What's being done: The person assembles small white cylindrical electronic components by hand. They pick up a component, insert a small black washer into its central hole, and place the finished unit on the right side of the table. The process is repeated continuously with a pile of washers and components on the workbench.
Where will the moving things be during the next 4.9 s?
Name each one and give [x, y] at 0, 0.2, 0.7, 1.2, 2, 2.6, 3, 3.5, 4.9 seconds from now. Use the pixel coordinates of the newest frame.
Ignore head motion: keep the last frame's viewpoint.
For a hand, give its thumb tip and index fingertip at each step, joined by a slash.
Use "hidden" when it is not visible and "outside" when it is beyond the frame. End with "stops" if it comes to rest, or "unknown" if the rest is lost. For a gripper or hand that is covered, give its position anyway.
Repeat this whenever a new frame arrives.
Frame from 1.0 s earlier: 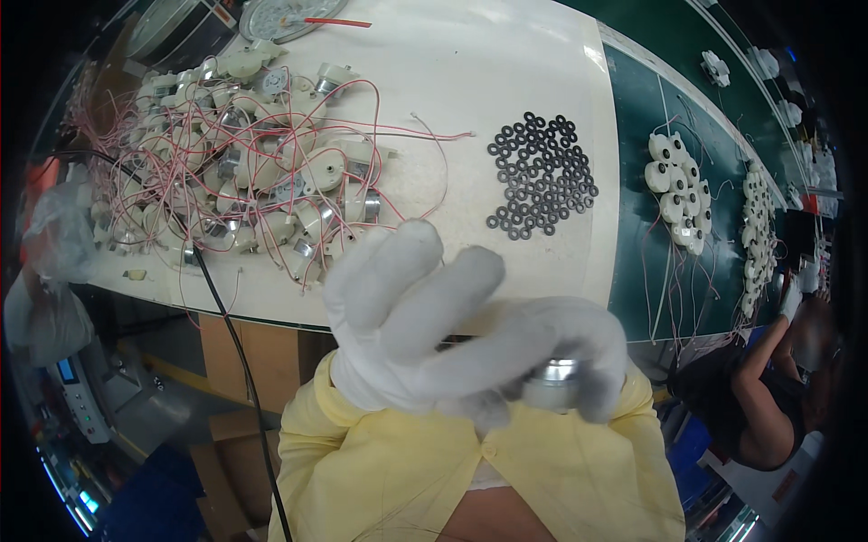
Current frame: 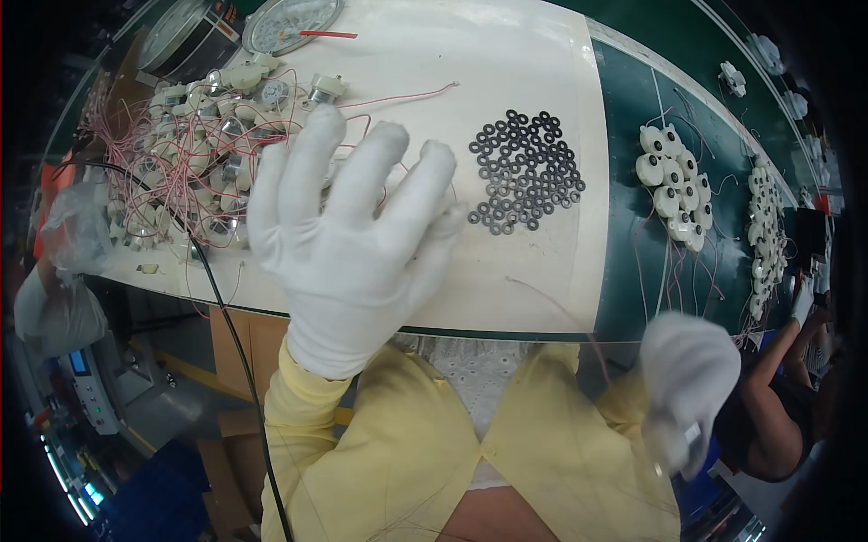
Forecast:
white geared motor with red wires: [671, 440] [617, 281] [586, 250] [586, 241] [571, 225] [550, 224] [567, 239] [577, 235] [645, 202]
small black washer: hidden hidden hidden hidden hidden [536, 220] [550, 219] hidden [653, 196]
left hand: [416, 194]/[430, 152] [425, 218]/[431, 173] [433, 242]/[441, 191] [432, 252]/[448, 205] [443, 268]/[447, 208] [438, 264]/[448, 209] [437, 263]/[449, 208] [428, 255]/[449, 207] [490, 274]/[508, 252]
right hand: [646, 449]/[637, 433] [604, 305]/[618, 259] [575, 258]/[585, 223] [584, 264]/[586, 219] [575, 251]/[572, 201] [593, 239]/[546, 205] [597, 249]/[576, 229] [602, 246]/[580, 225] [478, 329]/[508, 209]

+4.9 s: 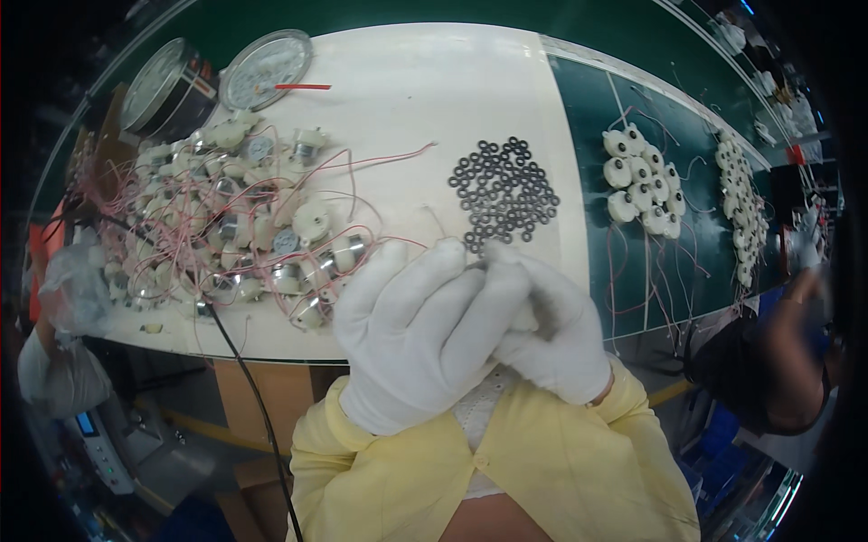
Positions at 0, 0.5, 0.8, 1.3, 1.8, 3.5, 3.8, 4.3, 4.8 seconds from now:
white geared motor with red wires: [518, 314] [709, 327] [573, 271] [564, 249] [552, 240] [598, 317] [610, 301] [632, 271] [621, 271]
left hand: [486, 299]/[500, 277] [351, 319]/[347, 288] [331, 314]/[302, 291] [331, 309]/[300, 271] [333, 311]/[300, 268] [303, 303]/[282, 267] [299, 304]/[280, 269] stops
right hand: [482, 351]/[494, 236] [743, 330]/[675, 243] [560, 294]/[569, 250] [561, 266]/[559, 225] [564, 261]/[541, 235] [610, 313]/[607, 294] [592, 334]/[575, 321] [603, 287]/[618, 219] [610, 281]/[618, 243]

